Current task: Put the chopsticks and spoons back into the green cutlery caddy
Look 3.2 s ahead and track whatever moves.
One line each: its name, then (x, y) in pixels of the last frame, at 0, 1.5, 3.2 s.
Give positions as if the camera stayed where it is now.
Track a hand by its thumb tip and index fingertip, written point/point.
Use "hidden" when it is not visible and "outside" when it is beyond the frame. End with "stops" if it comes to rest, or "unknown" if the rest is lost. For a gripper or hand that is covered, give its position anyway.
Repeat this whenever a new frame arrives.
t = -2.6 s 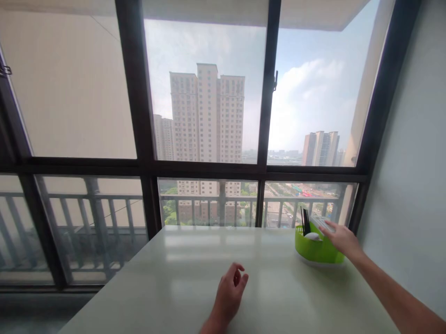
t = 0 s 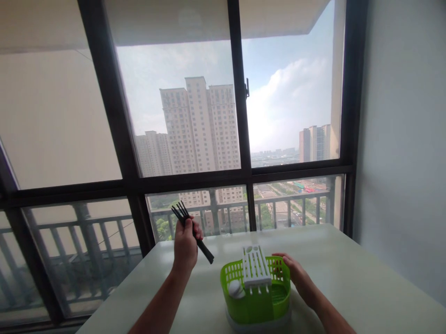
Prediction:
black chopsticks: (193, 233) (150, 308) (147, 317)
left hand: (194, 220)/(196, 224) (141, 331)/(143, 323) unknown

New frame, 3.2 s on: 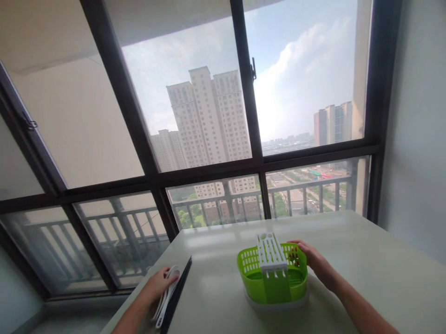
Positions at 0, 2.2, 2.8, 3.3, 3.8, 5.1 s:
green cutlery caddy: (273, 276) (190, 225) stops
black chopsticks: (176, 295) (176, 295) (176, 295) (176, 295) (185, 273) (239, 271)
right hand: (299, 244)/(287, 244) (288, 252)/(288, 255) (290, 278)/(284, 261) (290, 275)/(285, 261) (289, 272)/(285, 261) (288, 270)/(284, 260)

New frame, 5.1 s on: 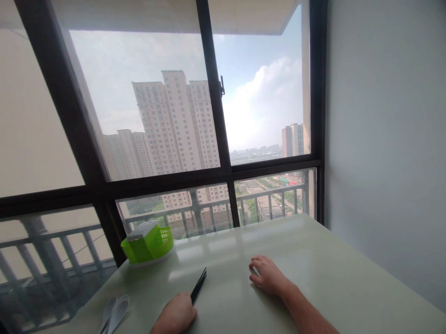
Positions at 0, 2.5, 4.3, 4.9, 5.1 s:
bunch of white spoons: (114, 315) (114, 315) (114, 322) (214, 301) (242, 290)
black chopsticks: (196, 290) (288, 294) stops
left hand: (186, 312)/(191, 308) (270, 310)/(266, 298) (120, 326)/outside (210, 316)/(212, 306) (242, 308)/(245, 302)
right hand: (252, 279)/(249, 269) (280, 277)/(281, 285) outside (225, 310)/(227, 315) (244, 297)/(247, 301)

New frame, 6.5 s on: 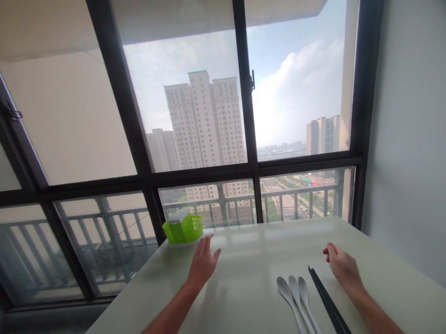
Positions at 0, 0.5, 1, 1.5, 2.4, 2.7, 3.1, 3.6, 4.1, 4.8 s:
green cutlery caddy: (183, 229) (210, 231) (234, 232) (275, 234) stops
black chopsticks: hidden hidden hidden hidden hidden hidden (310, 278) (307, 277) (287, 270) (261, 267)
right hand: (327, 244)/(324, 255) (318, 250)/(317, 249) (314, 253)/(313, 253) (314, 254)/(312, 255) (313, 259)/(319, 266) (324, 298)/(333, 299) (329, 299)/(324, 297) (330, 296)/(321, 296) (287, 262)/(288, 266) (258, 259)/(263, 266)

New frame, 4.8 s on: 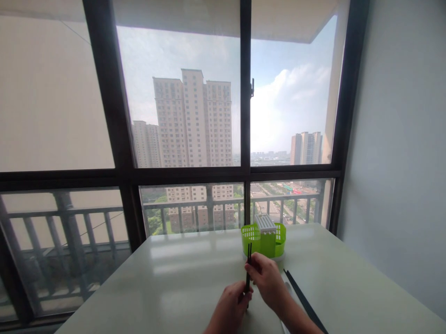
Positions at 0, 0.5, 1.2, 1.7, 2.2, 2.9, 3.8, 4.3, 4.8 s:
black chopsticks: (248, 274) (249, 278) (253, 219) (251, 223) stops
black chopsticks: hidden hidden hidden hidden hidden hidden (289, 268) (292, 268) (266, 267)
left hand: (249, 295)/(252, 297) (248, 298)/(250, 300) (243, 282)/(244, 275) (243, 283)/(245, 278) (243, 283)/(245, 279) (243, 283)/(245, 280) (242, 283)/(244, 282) (243, 282)/(244, 282) (251, 290)/(254, 285)
right hand: (247, 266)/(252, 273) (246, 257)/(250, 259) (254, 203)/(256, 206) (251, 212)/(254, 213) (251, 212)/(255, 211) (298, 286)/(301, 285) (293, 285)/(293, 285) (298, 283)/(296, 285) (268, 257)/(269, 262)

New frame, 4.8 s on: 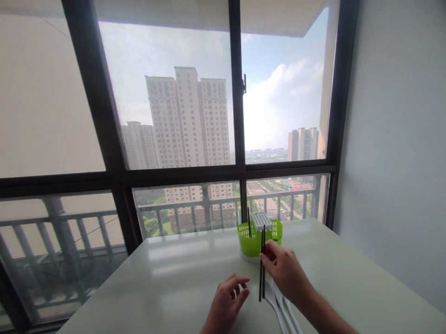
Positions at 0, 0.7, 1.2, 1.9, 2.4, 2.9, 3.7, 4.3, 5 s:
black chopsticks: (298, 296) (298, 296) (298, 296) (298, 296) (298, 296) (278, 288) (244, 274) (247, 216) (247, 223)
black chopsticks: (262, 264) (249, 274) (247, 232) (248, 224) stops
left hand: (248, 287)/(251, 283) (247, 295)/(251, 298) (242, 283)/(244, 272) (241, 283)/(244, 281) (242, 284)/(244, 281) (241, 283)/(244, 283) (246, 288)/(249, 292) (240, 281)/(243, 275) (241, 285)/(245, 285)
right hand: (264, 255)/(265, 259) (251, 252)/(251, 255) (250, 210)/(250, 213) (244, 205)/(247, 201) (274, 219)/(276, 223) unknown

